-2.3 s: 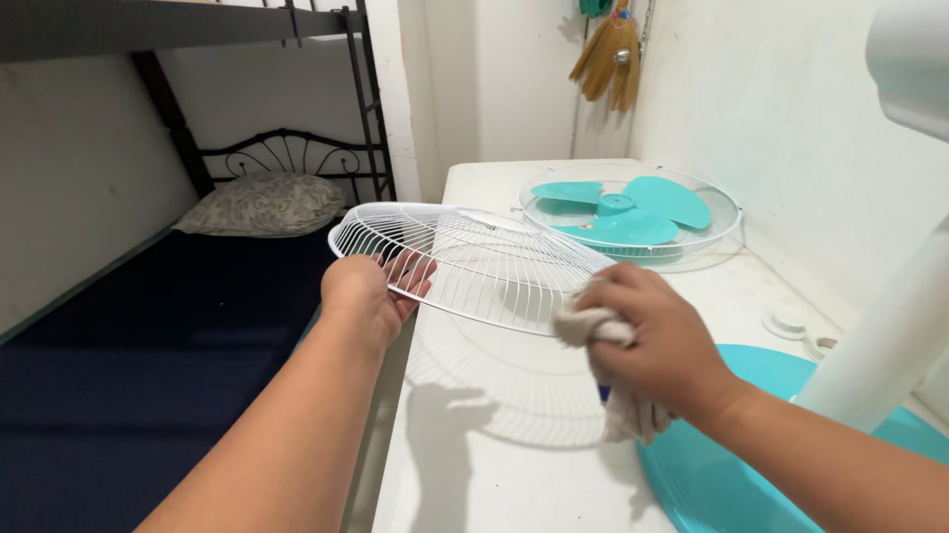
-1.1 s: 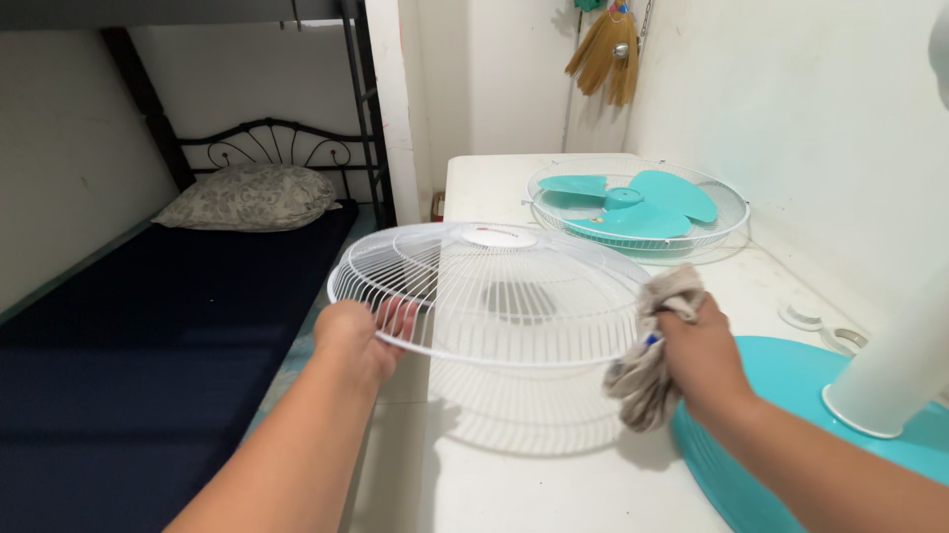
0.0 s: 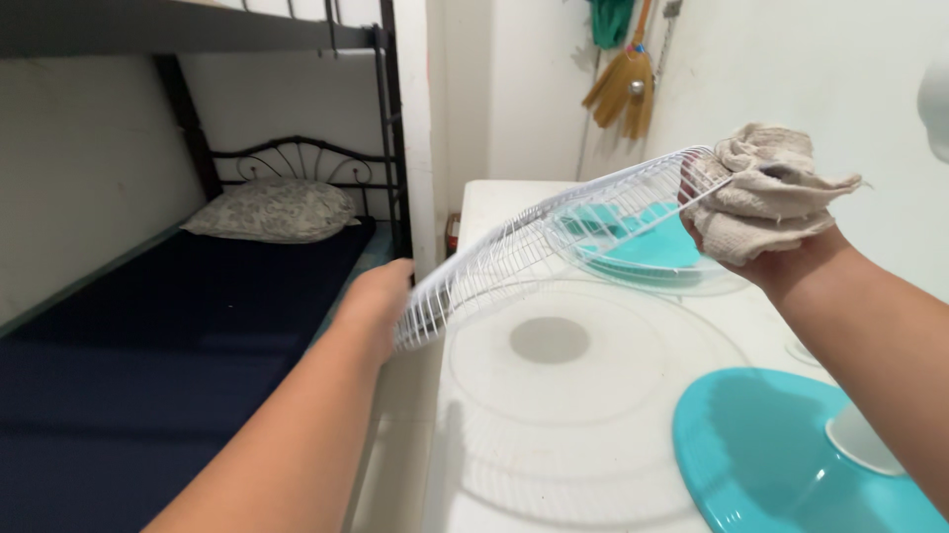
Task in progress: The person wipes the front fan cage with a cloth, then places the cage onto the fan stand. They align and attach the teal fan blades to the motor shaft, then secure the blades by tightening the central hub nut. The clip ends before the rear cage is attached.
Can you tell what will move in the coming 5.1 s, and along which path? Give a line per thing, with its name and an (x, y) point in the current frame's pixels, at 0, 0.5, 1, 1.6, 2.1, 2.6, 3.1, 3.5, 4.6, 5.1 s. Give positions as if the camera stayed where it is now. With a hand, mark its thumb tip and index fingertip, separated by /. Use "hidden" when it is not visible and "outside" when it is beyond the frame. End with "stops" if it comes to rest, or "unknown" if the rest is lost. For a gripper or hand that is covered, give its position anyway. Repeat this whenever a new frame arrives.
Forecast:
white wire front fan cage: (546, 240) (556, 246) (561, 248) (666, 289) (681, 289) (674, 287) (666, 291) (671, 294) (678, 286) (692, 276)
beige cleaning cloth: (764, 192) (737, 130) (721, 40) (614, 99) (618, 138) (600, 124) (606, 111) (667, 125) (692, 145) (642, 97)
left hand: (408, 258)/(423, 280) (662, 178)/(559, 182) (635, 176)/(588, 85) (592, 182)/(610, 30) (559, 227)/(585, 78) (547, 215)/(564, 83) (509, 235)/(538, 86) (500, 234)/(538, 85) (498, 239)/(546, 79) (530, 213)/(586, 62)
right hand: (732, 131)/(699, 124) (700, 56)/(657, 59) outside (601, 85)/(589, 65) (612, 87)/(640, 56) (591, 91)/(617, 59) (612, 71)/(641, 38) (681, 91)/(702, 60) (723, 113)/(732, 78) (645, 72)/(688, 38)

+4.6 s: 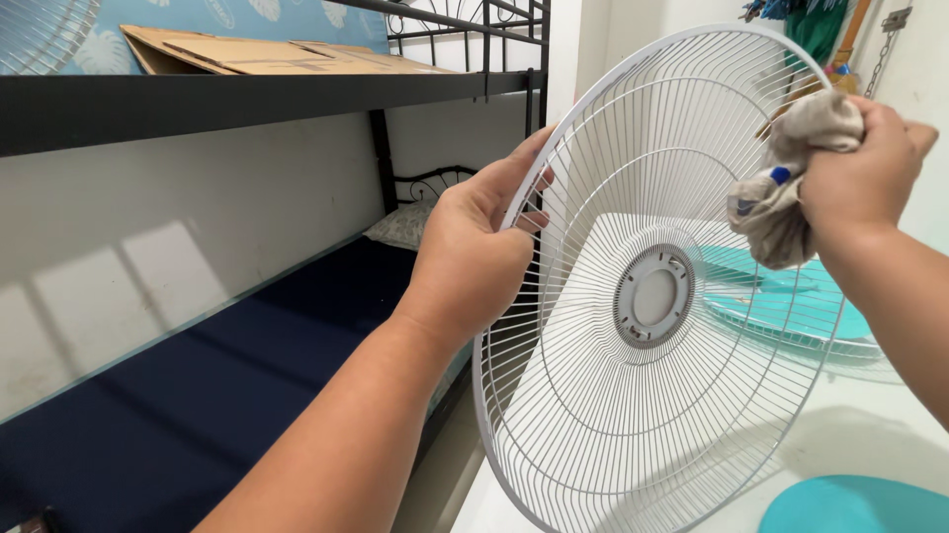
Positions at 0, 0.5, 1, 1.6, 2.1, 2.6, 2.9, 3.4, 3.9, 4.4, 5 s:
white wire front fan cage: (658, 290) (678, 284) (671, 288) (673, 292) (671, 293) (671, 294) (661, 292) (668, 291) (661, 291) (668, 290) (646, 281)
beige cleaning cloth: (789, 178) (688, 136) (708, 170) (705, 185) (595, 254) (714, 221) (593, 279) (611, 209) (551, 374) (593, 330) (580, 351)
left hand: (516, 240)/(558, 132) (545, 224)/(592, 118) (541, 224)/(585, 121) (543, 225)/(583, 119) (550, 224)/(587, 117) (548, 221)/(582, 126) (579, 168)/(573, 122) (588, 168)/(586, 125) (572, 174)/(569, 130) (545, 214)/(559, 138) (531, 226)/(541, 148)
right hand: (826, 145)/(836, 110) (693, 115)/(727, 86) (712, 140)/(735, 105) (704, 152)/(722, 120) (585, 271)/(577, 216) (708, 192)/(735, 157) (594, 278)/(584, 226) (591, 201)/(605, 145) (547, 389)/(525, 344) (589, 345)/(576, 290) (574, 353)/(568, 297)

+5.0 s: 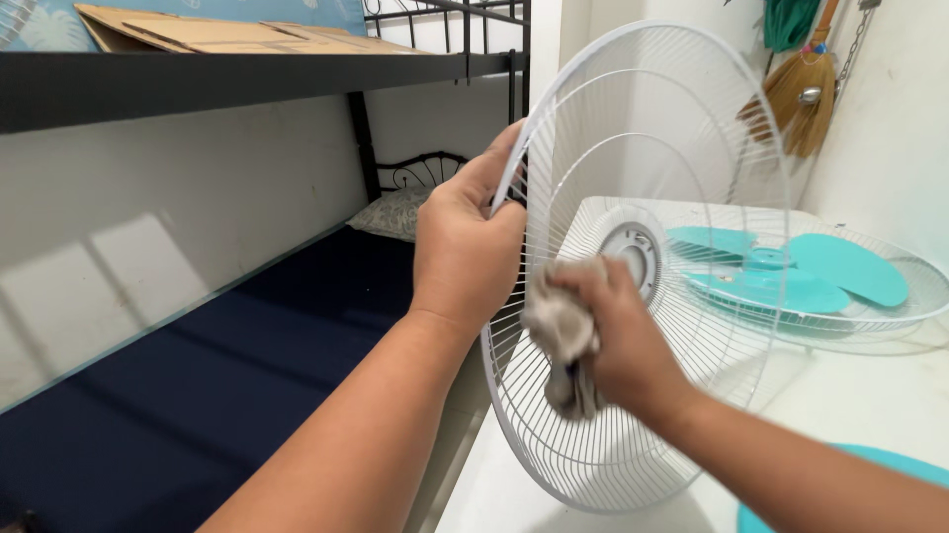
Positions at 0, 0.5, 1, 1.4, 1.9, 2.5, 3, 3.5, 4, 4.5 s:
white wire front fan cage: (633, 265) (633, 267) (630, 272) (634, 271) (645, 272) (653, 264) (642, 265) (650, 262) (646, 270) (636, 275)
beige cleaning cloth: (566, 338) (662, 387) (551, 396) (664, 414) (554, 384) (566, 352) (610, 420) (556, 338) (565, 431) (705, 423)
left hand: (512, 207)/(523, 124) (496, 222)/(503, 141) (494, 222)/(499, 149) (498, 226)/(502, 152) (507, 223)/(511, 149) (515, 213)/(523, 135) (502, 213)/(508, 139) (515, 207)/(524, 134) (506, 216)/(517, 142) (491, 227)/(500, 149)
right hand: (560, 340)/(553, 282) (654, 359)/(660, 322) (551, 413)/(543, 355) (658, 396)/(649, 355) (561, 385)/(538, 342) (565, 324)/(553, 298) (608, 428)/(589, 376) (554, 329)/(545, 287) (564, 444)/(533, 394) (693, 403)/(687, 367)

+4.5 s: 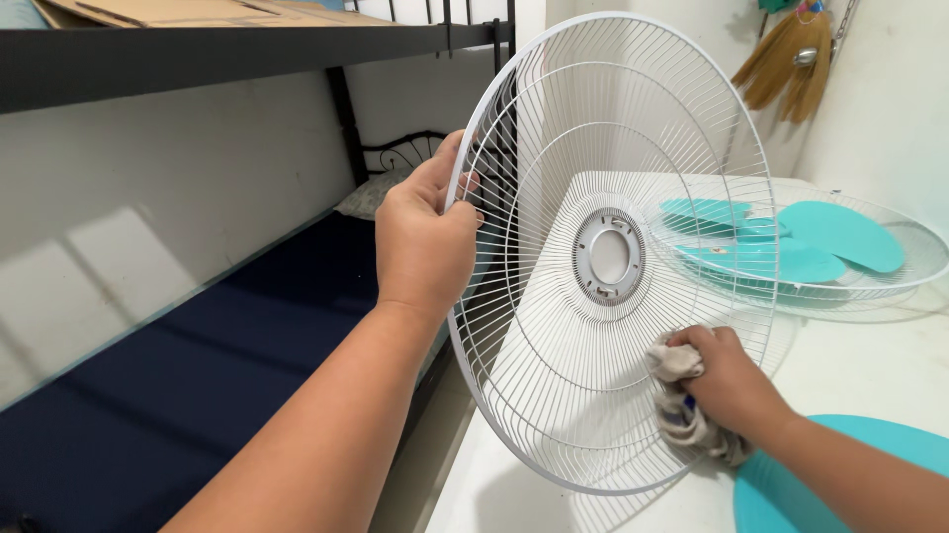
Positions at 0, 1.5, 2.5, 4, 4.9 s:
white wire front fan cage: (609, 255) (628, 251) (629, 246) (616, 258) (622, 257)
beige cleaning cloth: (685, 397) (569, 398) (571, 449) (718, 311) (728, 236)
left hand: (461, 213)/(466, 131) (472, 186)/(481, 101) (465, 182)/(476, 97) (454, 169)/(470, 85) (460, 177)/(481, 85)
right hand: (673, 378)/(667, 343) (573, 401)/(558, 365) (579, 467)/(551, 439) (721, 276)/(721, 249) (739, 211)/(747, 167)

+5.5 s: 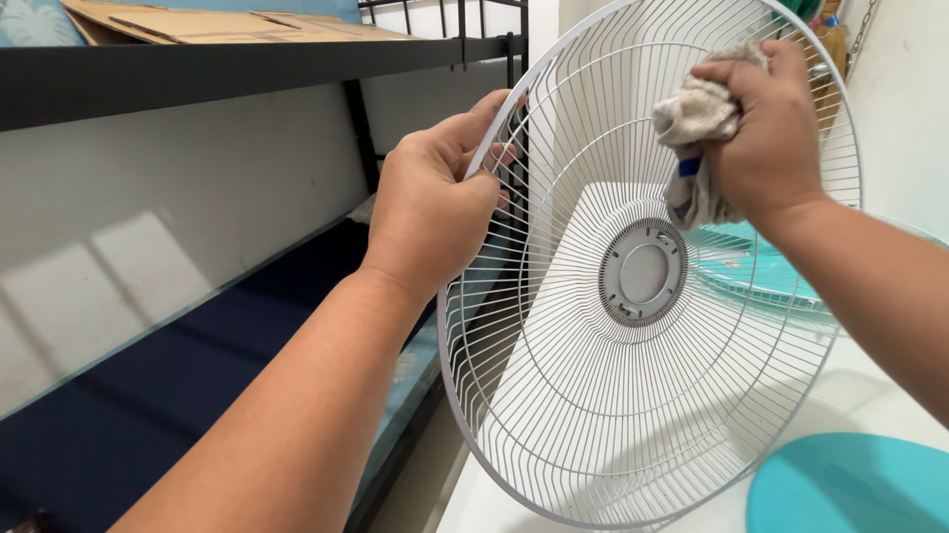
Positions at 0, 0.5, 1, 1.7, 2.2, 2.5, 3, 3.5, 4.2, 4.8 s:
white wire front fan cage: (645, 268) (639, 266) (644, 270) (642, 265) (644, 259) (646, 265) (646, 272) (649, 275) (635, 275) (616, 287)
beige cleaning cloth: (700, 136) (753, 255) (659, 126) (760, 254) (727, 268) (644, 193) (727, 245) (766, 195) (787, 248) (744, 415)
left hand: (489, 182)/(512, 91) (480, 184)/(503, 99) (492, 182)/(522, 92) (486, 184)/(509, 96) (484, 184)/(506, 96) (495, 176)/(515, 96) (488, 190)/(506, 104) (487, 195)/(507, 108) (476, 200)/(494, 116) (467, 199)/(480, 135)
right hand: (701, 131)/(707, 89) (770, 230)/(788, 196) (664, 110)/(666, 64) (771, 238)/(787, 183) (744, 235)/(753, 199) (630, 183)/(633, 143) (740, 214)/(738, 177) (791, 170)/(816, 151) (779, 216)/(784, 194) (725, 375)/(737, 347)

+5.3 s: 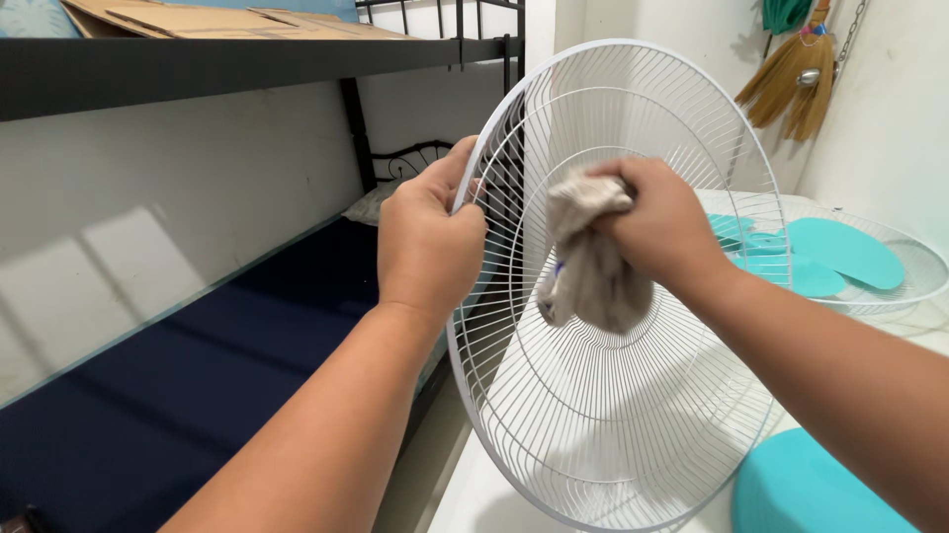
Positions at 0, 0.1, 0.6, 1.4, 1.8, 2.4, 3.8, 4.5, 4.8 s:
white wire front fan cage: (617, 284) (615, 285) (604, 293) (616, 290) (614, 289) (633, 280) (596, 296) (598, 337) (618, 343)
beige cleaning cloth: (590, 252) (574, 229) (521, 292) (533, 226) (513, 385) (541, 278) (645, 359) (722, 380) (716, 388)
left hand: (467, 207)/(485, 133) (469, 208)/(486, 136) (479, 175)/(480, 149) (495, 137)/(513, 160) (487, 182)/(485, 142) (510, 179)/(512, 129) (459, 224)/(459, 179) (465, 306)/(466, 284) (494, 321)/(495, 303)
right hand: (592, 215)/(596, 180) (569, 201)/(584, 157) (531, 292)/(500, 248) (523, 212)/(501, 175) (516, 396)/(482, 360) (541, 280)/(526, 223) (624, 327)/(611, 301) (710, 336)/(706, 318) (703, 348)/(702, 324)

